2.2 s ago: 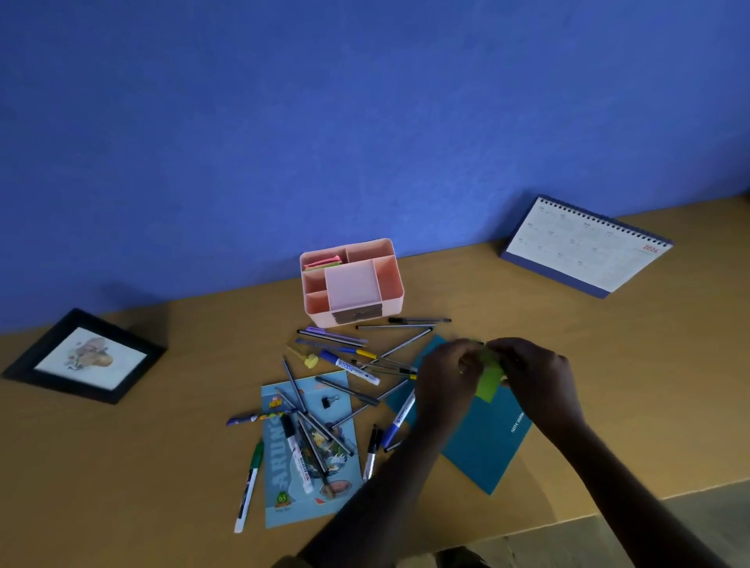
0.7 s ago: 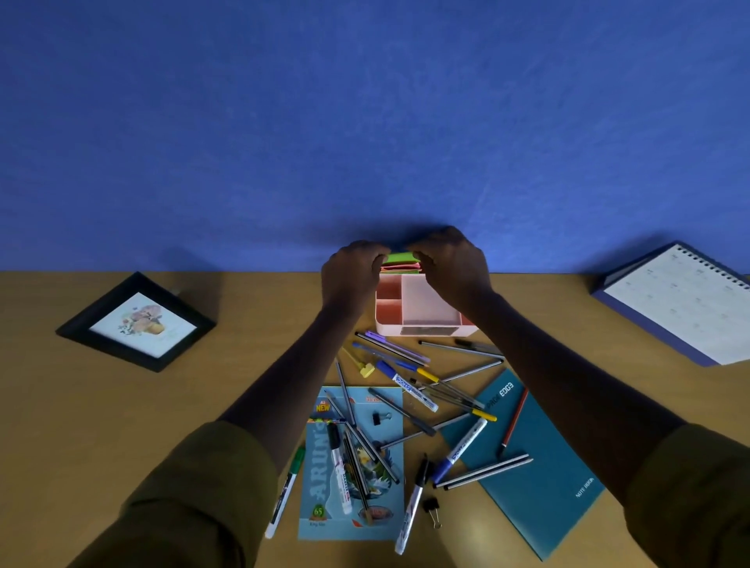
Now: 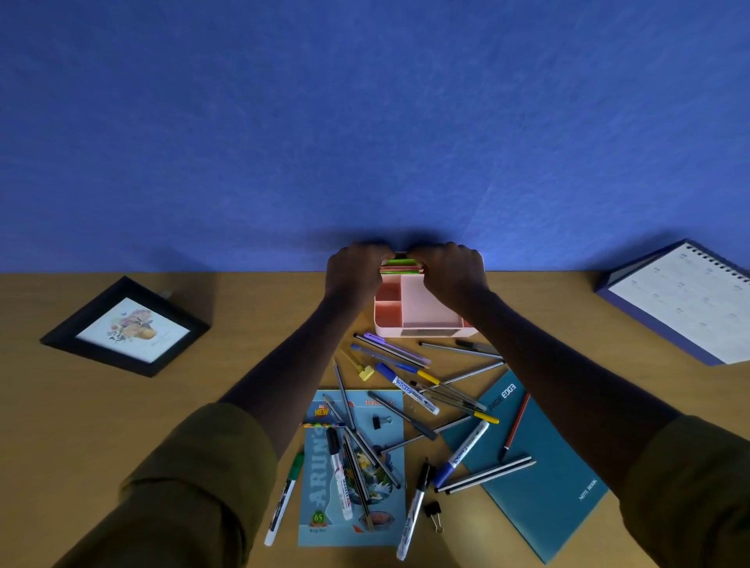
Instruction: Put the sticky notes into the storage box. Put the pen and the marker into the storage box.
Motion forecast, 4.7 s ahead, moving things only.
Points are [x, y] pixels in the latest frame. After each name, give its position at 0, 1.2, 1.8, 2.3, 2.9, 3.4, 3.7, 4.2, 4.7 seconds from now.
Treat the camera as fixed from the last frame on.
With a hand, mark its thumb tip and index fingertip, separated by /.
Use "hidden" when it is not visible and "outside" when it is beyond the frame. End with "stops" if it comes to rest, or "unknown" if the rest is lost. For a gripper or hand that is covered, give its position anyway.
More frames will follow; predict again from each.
green-capped white marker: [284, 498] hidden hidden [297, 474] [300, 455] [355, 368] [366, 287] [383, 279] [384, 283]
blue-capped white marker: [462, 453] [462, 453] [462, 453] [462, 453] [462, 453] [462, 453] [469, 458] [452, 458] [471, 414]
left hand: [379, 260]/[387, 247] [361, 286]/[370, 280] [315, 452]/[313, 433] [298, 492]/[286, 471] [309, 474]/[291, 431] [332, 349]/[326, 334] [352, 272]/[340, 258] [383, 268]/[379, 255] [386, 275]/[384, 257]
right hand: [423, 261]/[416, 252] [434, 287]/[428, 270] [413, 432]/[401, 423] [417, 489]/[405, 483] [439, 495]/[428, 499] [475, 494]/[444, 476] [473, 494]/[439, 468] [456, 469]/[438, 441] [468, 419]/[461, 387]

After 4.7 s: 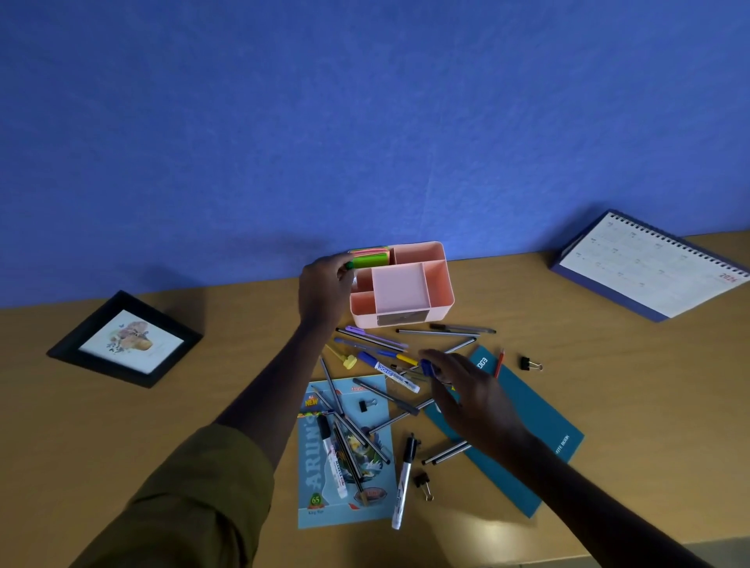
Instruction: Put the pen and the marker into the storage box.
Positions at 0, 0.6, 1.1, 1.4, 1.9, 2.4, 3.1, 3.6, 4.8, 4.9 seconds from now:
blue-capped white marker: [430, 370] [381, 272] [359, 270] stops
blue-capped white marker: [388, 371] [388, 371] [388, 371] [388, 371] [385, 367] [349, 308] [340, 256] [347, 268] [352, 278] [352, 278]
black-capped white marker: [332, 456] [332, 456] [332, 456] [332, 456] [332, 456] [332, 456] [323, 427] [313, 425] [365, 278] [361, 270]
left hand: [353, 266]/[349, 251] [328, 282]/[323, 275] [369, 356]/[368, 362] [378, 356]/[370, 370] [379, 354]/[376, 366] [343, 302]/[320, 287] [339, 244]/[323, 216] [353, 270]/[337, 247] [335, 310]/[330, 297] [337, 327]/[338, 315]
right hand: [431, 378]/[423, 352] [397, 257]/[395, 242] [364, 257]/[361, 251] [360, 260]/[356, 253] [383, 276]/[384, 269] [439, 330]/[435, 328] [326, 462]/[318, 432] [318, 462]/[314, 426] [375, 258]/[374, 247] [371, 251]/[370, 239]

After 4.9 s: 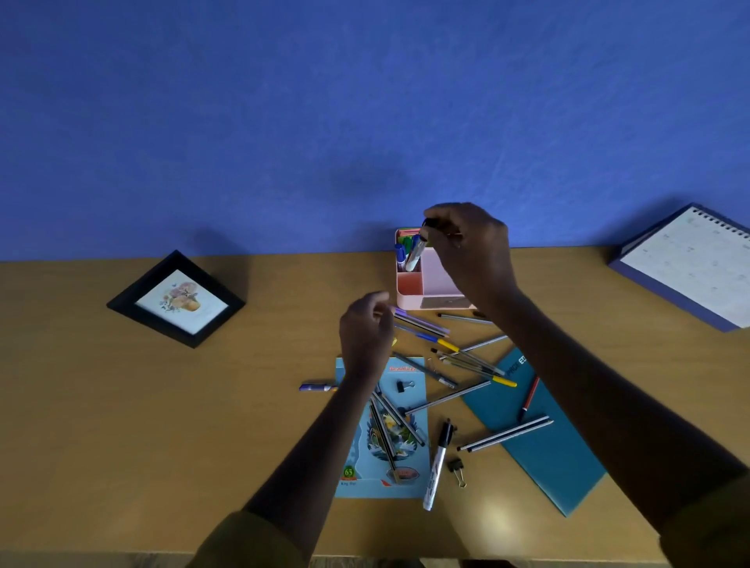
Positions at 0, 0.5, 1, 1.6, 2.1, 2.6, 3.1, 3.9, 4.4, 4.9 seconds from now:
black-capped white marker: [438, 465] [438, 465] [438, 465] [439, 469] [448, 453] [424, 279] [412, 254] stops
left hand: [385, 305]/[386, 293] [433, 394]/[427, 379] [451, 435]/[438, 412] [454, 427]/[446, 412] [462, 420]/[453, 406] [415, 261]/[407, 249] [410, 243]/[404, 234] [411, 256]/[404, 240] [404, 273]/[398, 254] [410, 352]/[411, 348]
right hand: [433, 228]/[433, 216] [422, 239]/[421, 228] [423, 252]/[423, 243] [453, 291]/[457, 277] [500, 356]/[495, 342] [519, 401]/[516, 388] [529, 406]/[525, 394] [533, 415]/[529, 407] [509, 393]/[504, 377] [512, 386]/[504, 376]

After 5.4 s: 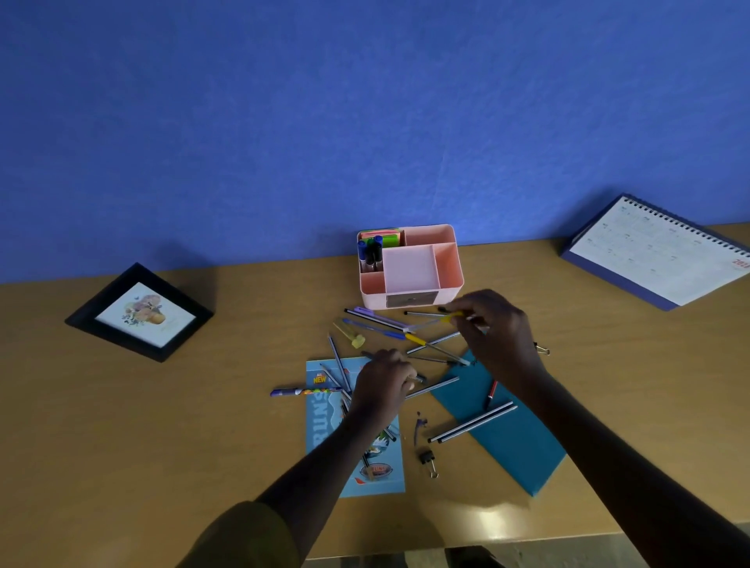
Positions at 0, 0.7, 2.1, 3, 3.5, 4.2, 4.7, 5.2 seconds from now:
yellow-capped pen: [438, 314] [378, 259] [378, 269] stops
yellow-capped pen: [429, 345] [429, 345] [412, 337] [422, 341] [410, 336] [405, 328] [408, 297] [381, 266]
dark grey pen: [396, 367] [400, 362] [394, 383] [397, 384] [360, 307] [356, 260] [366, 266] hidden
left hand: [409, 383]/[410, 376] [409, 378]/[416, 370] [386, 346]/[389, 348] [410, 388]/[412, 378] [369, 304]/[364, 299] [352, 243]/[342, 241] [366, 263]/[355, 258] [361, 268]/[352, 261]
right hand: [457, 318]/[453, 307] [383, 260]/[380, 253] [416, 336]/[411, 330] [434, 334]/[427, 328] [419, 338]/[412, 330] [410, 330]/[403, 320] [409, 301]/[412, 288] [391, 251]/[395, 242]

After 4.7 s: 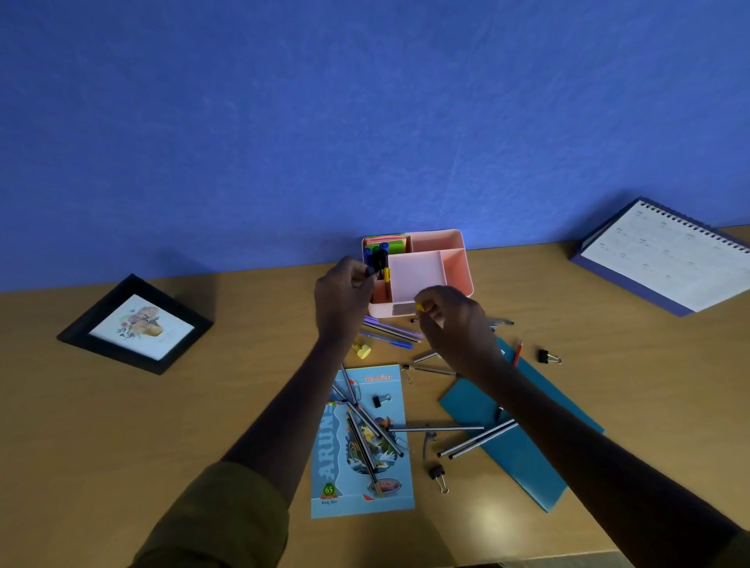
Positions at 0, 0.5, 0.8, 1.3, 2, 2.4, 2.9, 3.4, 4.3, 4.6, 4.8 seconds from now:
yellow-capped pen: [418, 308] [391, 277] stops
blue pen: [386, 340] [386, 340] [386, 340] [386, 340] [379, 339] [378, 340] [379, 339] [382, 309] [367, 271] [366, 276] [367, 278]
left hand: [373, 272]/[361, 266] [369, 277]/[358, 270] [358, 287]/[350, 276] [351, 308]/[351, 300] [359, 326]/[361, 320] [358, 340]/[361, 336] [374, 345]/[376, 334] [384, 312]/[389, 305] [371, 272]/[365, 271] [370, 277]/[363, 273] [372, 281]/[362, 276]
right hand: [419, 312]/[422, 299] [402, 262]/[405, 252] [390, 271]/[392, 261] [398, 276]/[399, 271] [397, 348]/[395, 337] [405, 353]/[402, 343] [396, 338]/[397, 338] [392, 295]/[393, 297] [422, 352]/[413, 332] stops

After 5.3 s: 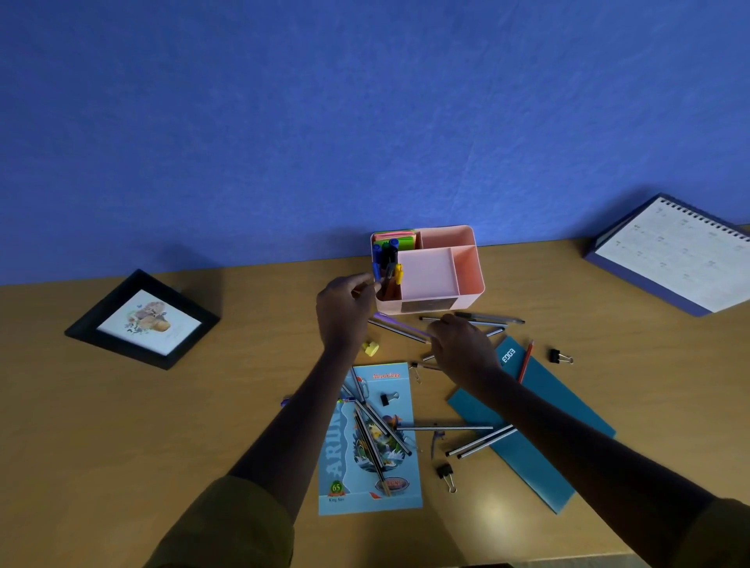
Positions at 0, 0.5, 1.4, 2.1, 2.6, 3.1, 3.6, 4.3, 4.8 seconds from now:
purple pen: [402, 327] [399, 311] [388, 281] [384, 278] [377, 280] stops
black-capped pen: [490, 317] [490, 317] [490, 317] [493, 315] [461, 300] [393, 283] [382, 289] stops
colorful patterned pen: [286, 402] [286, 402] [286, 402] [286, 402] [286, 402] [315, 415] [308, 417] [304, 401] [351, 323]
left hand: [374, 280]/[368, 274] [377, 287]/[369, 276] [384, 270]/[376, 255] [383, 277]/[373, 260] [333, 330]/[328, 323] [291, 395]/[298, 418] [297, 393]/[300, 412] [297, 372]/[291, 374] [342, 278]/[333, 274]
right hand: [436, 336]/[434, 337] [424, 327]/[421, 324] [480, 329]/[477, 319] [482, 327]/[475, 309] [460, 310]/[456, 290] [411, 254]/[411, 246] [390, 282]/[390, 280] [417, 291]/[417, 285] [445, 379]/[440, 376]

